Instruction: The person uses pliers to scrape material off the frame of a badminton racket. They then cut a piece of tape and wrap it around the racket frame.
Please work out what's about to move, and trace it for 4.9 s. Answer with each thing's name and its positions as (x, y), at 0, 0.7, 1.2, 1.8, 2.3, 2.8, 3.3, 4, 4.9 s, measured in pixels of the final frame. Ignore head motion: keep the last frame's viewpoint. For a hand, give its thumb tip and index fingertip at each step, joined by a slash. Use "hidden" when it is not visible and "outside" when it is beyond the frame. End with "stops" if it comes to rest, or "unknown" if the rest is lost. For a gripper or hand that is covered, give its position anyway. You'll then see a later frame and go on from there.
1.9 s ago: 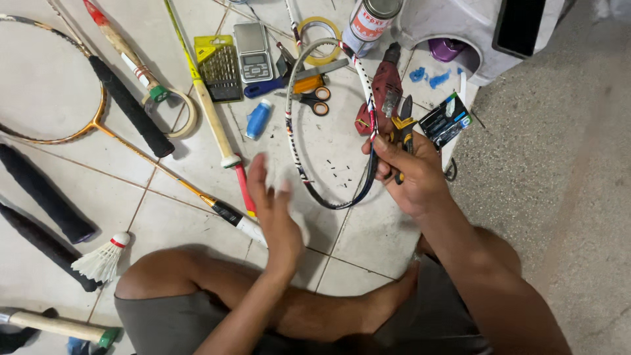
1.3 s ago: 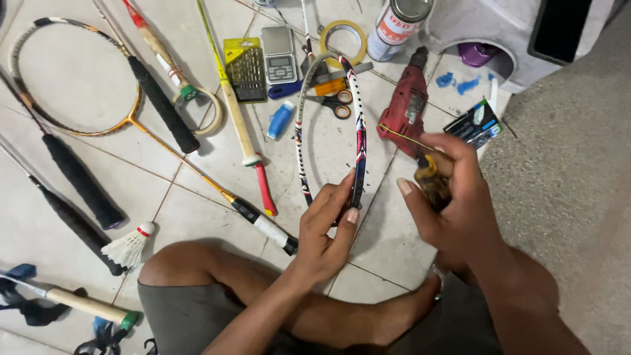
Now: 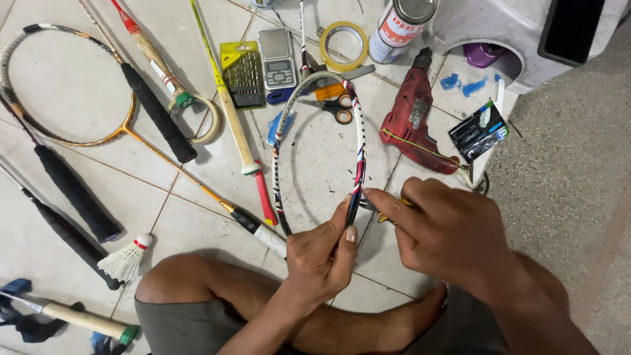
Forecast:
yellow and black pliers: (392, 208) (389, 213) (388, 215) (374, 184) (380, 178) (372, 179) (382, 201) (375, 207) (378, 206)
left hand: (349, 230)/(348, 199) (347, 231)/(344, 198) (348, 234)/(347, 200) (329, 227)/(330, 196) (327, 220)/(328, 192) (326, 218)/(329, 191) (333, 219)/(332, 185) (337, 217)/(339, 187) (341, 220)/(340, 188)
right hand: (409, 210)/(368, 196) (411, 217)/(368, 195) (400, 234)/(360, 206) (380, 202)/(362, 176) (384, 194)/(374, 163) (373, 197)/(378, 169) (396, 215)/(367, 175) (390, 214)/(358, 187) (400, 206)/(359, 187)

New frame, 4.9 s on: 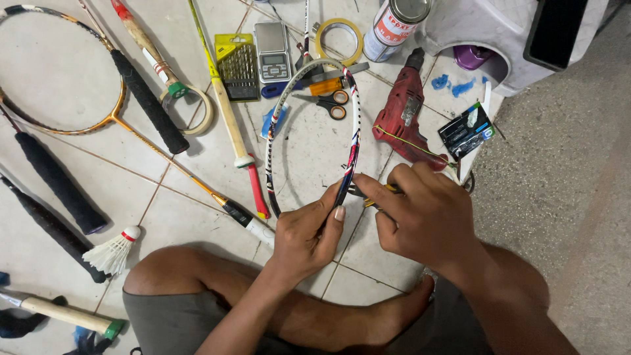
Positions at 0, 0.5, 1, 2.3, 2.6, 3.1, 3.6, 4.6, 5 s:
yellow and black pliers: (376, 197) (377, 204) (373, 204) (378, 197) (372, 201) (369, 204) (370, 204) (365, 205) (376, 200)
right hand: (396, 198)/(357, 179) (385, 210)/(355, 189) (386, 204)/(353, 179) (396, 203)/(360, 173) (391, 211)/(352, 180) (394, 212)/(349, 180) (385, 212)/(353, 179) (382, 208)/(348, 177) (382, 226)/(353, 204)

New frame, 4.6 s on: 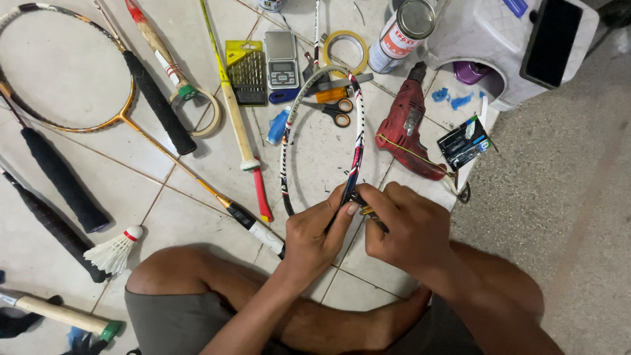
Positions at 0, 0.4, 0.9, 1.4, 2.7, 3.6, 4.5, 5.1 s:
white, red and navy badminton racket: (321, 141) (327, 140) (330, 140) (314, 132) (348, 80) (322, 110) (321, 114) (319, 114)
yellow and black pliers: (372, 210) (380, 206) (379, 206) (378, 184) (477, 104) (392, 179) (385, 185) (382, 183)
left hand: (348, 208)/(347, 187) (355, 217)/(350, 188) (352, 219)/(355, 189) (325, 205)/(326, 172) (376, 144)/(376, 96) (354, 184)/(348, 145) (356, 187)/(353, 156) (355, 185)/(354, 155)
right hand: (388, 213)/(357, 182) (386, 231)/(359, 209) (387, 242)/(363, 214) (388, 204)/(367, 173) (441, 113)/(466, 67) (406, 191)/(378, 156) (406, 186)/(370, 164) (402, 191)/(369, 162)

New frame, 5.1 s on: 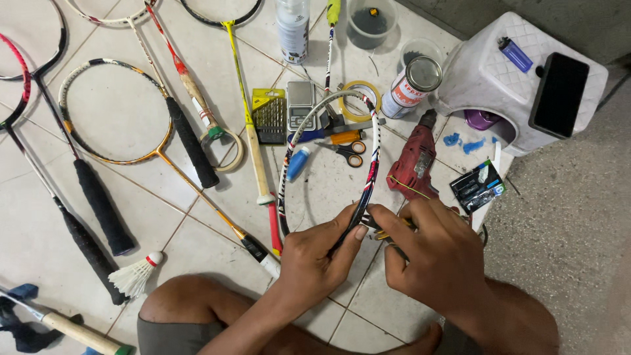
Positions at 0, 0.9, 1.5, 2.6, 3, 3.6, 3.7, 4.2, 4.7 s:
yellow and black pliers: (385, 230) (387, 238) (382, 237) (404, 222) (390, 233) (385, 241) (385, 237) stops
right hand: (405, 238)/(374, 209) (401, 249)/(370, 217) (396, 240)/(372, 215) (414, 238)/(386, 197) (405, 241)/(379, 213) (402, 245)/(374, 218) (402, 241)/(375, 213) (399, 239)/(373, 211) (397, 241)/(367, 223)

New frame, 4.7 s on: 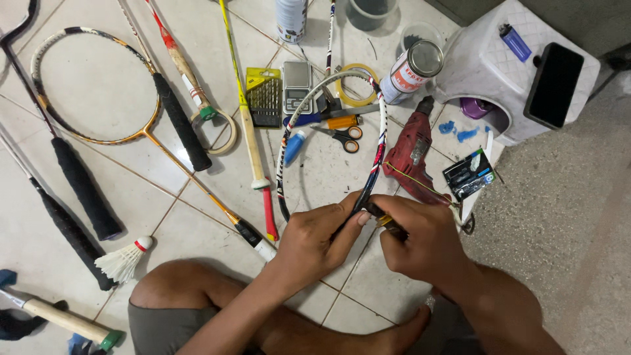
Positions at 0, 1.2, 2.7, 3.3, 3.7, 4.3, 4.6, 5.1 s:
white, red and navy badminton racket: (331, 147) (336, 149) (292, 91) (293, 118) (308, 136) (321, 138) stops
yellow and black pliers: (386, 221) (384, 218) (402, 186) (401, 185) (389, 207) (383, 211) stops
white spray can with clear cap: (291, 19) (291, 19) (241, 6) (231, 6) stops
left hand: (361, 216)/(364, 195) (367, 227)/(369, 196) (316, 176)/(305, 133) (331, 186)/(331, 147) (345, 202)/(345, 173) (355, 209)/(354, 181) stops
right hand: (397, 226)/(369, 208) (378, 240)/(373, 232) (408, 222)/(379, 181) (398, 210)/(395, 162) (402, 218)/(379, 177) (393, 220)/(367, 188) (399, 218)/(367, 196) (394, 221)/(369, 192)

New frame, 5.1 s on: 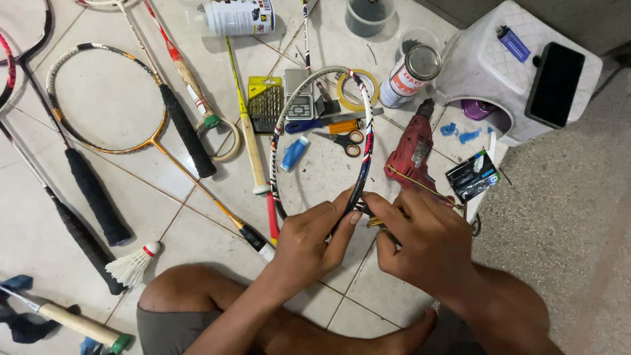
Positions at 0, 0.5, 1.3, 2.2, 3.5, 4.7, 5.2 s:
white, red and navy badminton racket: (320, 146) (322, 146) (324, 148) (334, 148) (327, 144) (334, 143) (340, 160)
yellow and black pliers: (381, 218) (380, 220) (378, 225) (396, 215) (389, 226) (408, 200) (425, 178)
left hand: (355, 215)/(356, 188) (356, 216)/(357, 189) (357, 218)/(360, 193) (359, 224)/(370, 201) (358, 220)/(363, 196) (357, 224)/(365, 211) (372, 235)/(375, 225)
right hand: (394, 224)/(368, 196) (396, 227)/(368, 196) (394, 233)/(369, 201) (400, 248)/(373, 224) (400, 230)/(375, 202) (409, 234)/(383, 176) (398, 183)/(399, 172)

